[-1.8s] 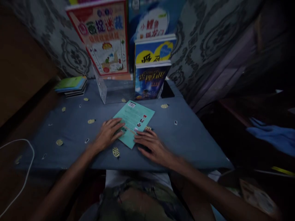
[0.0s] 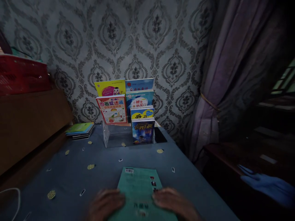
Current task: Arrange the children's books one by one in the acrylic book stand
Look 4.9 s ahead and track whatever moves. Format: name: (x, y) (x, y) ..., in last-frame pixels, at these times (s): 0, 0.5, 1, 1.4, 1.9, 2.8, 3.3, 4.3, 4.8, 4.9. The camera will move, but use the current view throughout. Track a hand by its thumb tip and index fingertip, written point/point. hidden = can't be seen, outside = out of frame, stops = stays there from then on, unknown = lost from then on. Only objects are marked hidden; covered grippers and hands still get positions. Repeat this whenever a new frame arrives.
teal Journey to the West book: (139, 193) (137, 156) (135, 156) (135, 164) (139, 167) stops
left hand: outside/(124, 203) (115, 148)/(123, 151) (119, 146)/(119, 143) (122, 155)/(121, 149) (122, 159)/(122, 155) (131, 156)/(132, 151) (138, 155)/(146, 149) (140, 158)/(147, 154) (142, 166)/(150, 164) (143, 170)/(152, 168)
right hand: outside/(155, 200) (148, 161)/(143, 161) (145, 159)/(141, 158) (145, 162)/(145, 156) (148, 163)/(146, 160) (146, 157)/(141, 153) (146, 157)/(142, 153) (149, 165)/(145, 159) (153, 179)/(147, 169) (156, 185)/(148, 175)

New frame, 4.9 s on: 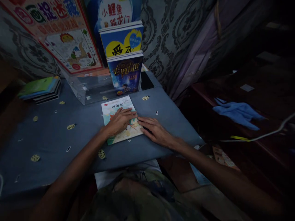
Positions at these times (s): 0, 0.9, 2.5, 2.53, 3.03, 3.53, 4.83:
teal Journey to the West book: (122, 120) (122, 120) (118, 120) (119, 121) (120, 119) (113, 115) (93, 122)
left hand: (129, 119)/(138, 115) (134, 145)/(143, 135) (109, 120)/(108, 113) (108, 119)/(106, 112) (105, 110)/(105, 110) (92, 100)/(98, 102) (77, 120)/(86, 117)
right hand: (141, 128)/(134, 122) (148, 141)/(139, 134) (124, 116)/(124, 108) (124, 116)/(124, 108) (128, 112)/(127, 105) unknown

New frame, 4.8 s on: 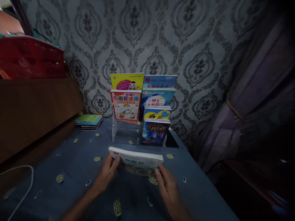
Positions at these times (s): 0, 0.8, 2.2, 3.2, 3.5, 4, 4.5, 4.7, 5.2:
teal Journey to the West book: (136, 163) (128, 96) (128, 98) (128, 106) stops
left hand: (119, 156)/(121, 155) (112, 91)/(114, 89) (115, 91)/(117, 97) (116, 97)/(114, 92) (115, 97)/(115, 98) (115, 99)/(116, 100) (114, 99)/(115, 102) (114, 99)/(115, 102) (115, 99)/(116, 99)
right hand: (155, 171)/(150, 163) (143, 98)/(139, 99) (139, 97)/(140, 92) (141, 98)/(136, 97) (141, 100)/(136, 98) (133, 113)/(136, 106) (132, 117)/(137, 109) (132, 118)/(138, 110) (132, 119)/(139, 112)

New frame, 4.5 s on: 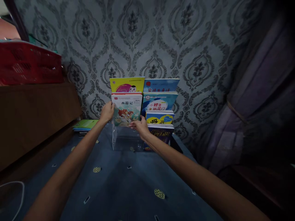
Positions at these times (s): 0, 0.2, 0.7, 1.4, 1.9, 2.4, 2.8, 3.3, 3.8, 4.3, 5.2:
small lime green book: (85, 124) (85, 124) (85, 124) (85, 124) (85, 124) (85, 124) (85, 124) (85, 124) (90, 122) (91, 121) (91, 126)
left hand: (113, 104)/(115, 107) (113, 104)/(115, 107) (114, 104)/(115, 104) (114, 96)/(115, 93) (114, 96)/(115, 93) (114, 97)/(115, 92) (113, 115)/(109, 107) (106, 139)/(104, 136) (94, 127)/(93, 127) (95, 130)/(93, 127) (88, 136)/(90, 132)
right hand: (133, 123)/(138, 114) (133, 123)/(138, 115) (132, 125)/(139, 117) (132, 126)/(139, 117) (132, 127)/(139, 119) (132, 146)/(131, 135) (128, 168)/(125, 160) (127, 169)/(122, 167) stops

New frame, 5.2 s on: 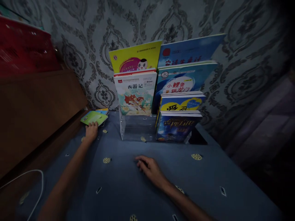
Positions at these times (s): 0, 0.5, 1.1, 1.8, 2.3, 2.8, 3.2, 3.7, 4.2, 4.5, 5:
small lime green book: (94, 118) (92, 138) (107, 166) (154, 219) outside outside outside outside outside outside outside
left hand: (95, 128)/(96, 123) (90, 147)/(96, 140) (97, 183)/(110, 168) (121, 214)/(139, 208) (131, 214)/(153, 211) (136, 219)/(144, 190) (150, 169)/(149, 157) (173, 188)/(165, 174) (171, 182)/(166, 183) (171, 179)/(166, 183) (174, 189)/(167, 181)
right hand: (138, 162)/(133, 160) (138, 162)/(132, 161) (138, 163)/(132, 161) (140, 168)/(133, 166) (147, 169)/(143, 155) (160, 164)/(155, 160) (164, 157)/(162, 163) (167, 155)/(167, 165) (176, 155)/(176, 166) (177, 155)/(176, 166) (169, 163)/(170, 171)

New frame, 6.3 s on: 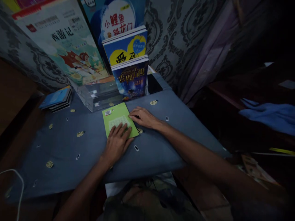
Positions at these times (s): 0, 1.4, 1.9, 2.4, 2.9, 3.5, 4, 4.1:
left hand: (132, 137)/(132, 129) (132, 137)/(133, 130) (126, 141)/(129, 134) (114, 145)/(115, 133) (115, 147)/(114, 132) (113, 120)/(109, 111) (124, 144)/(117, 126) (124, 143)/(118, 126)
right hand: (129, 117)/(126, 119) (133, 133)/(127, 121) (134, 135)/(126, 120) (129, 133)/(123, 118) (118, 118)/(118, 108) (119, 129)/(119, 117) stops

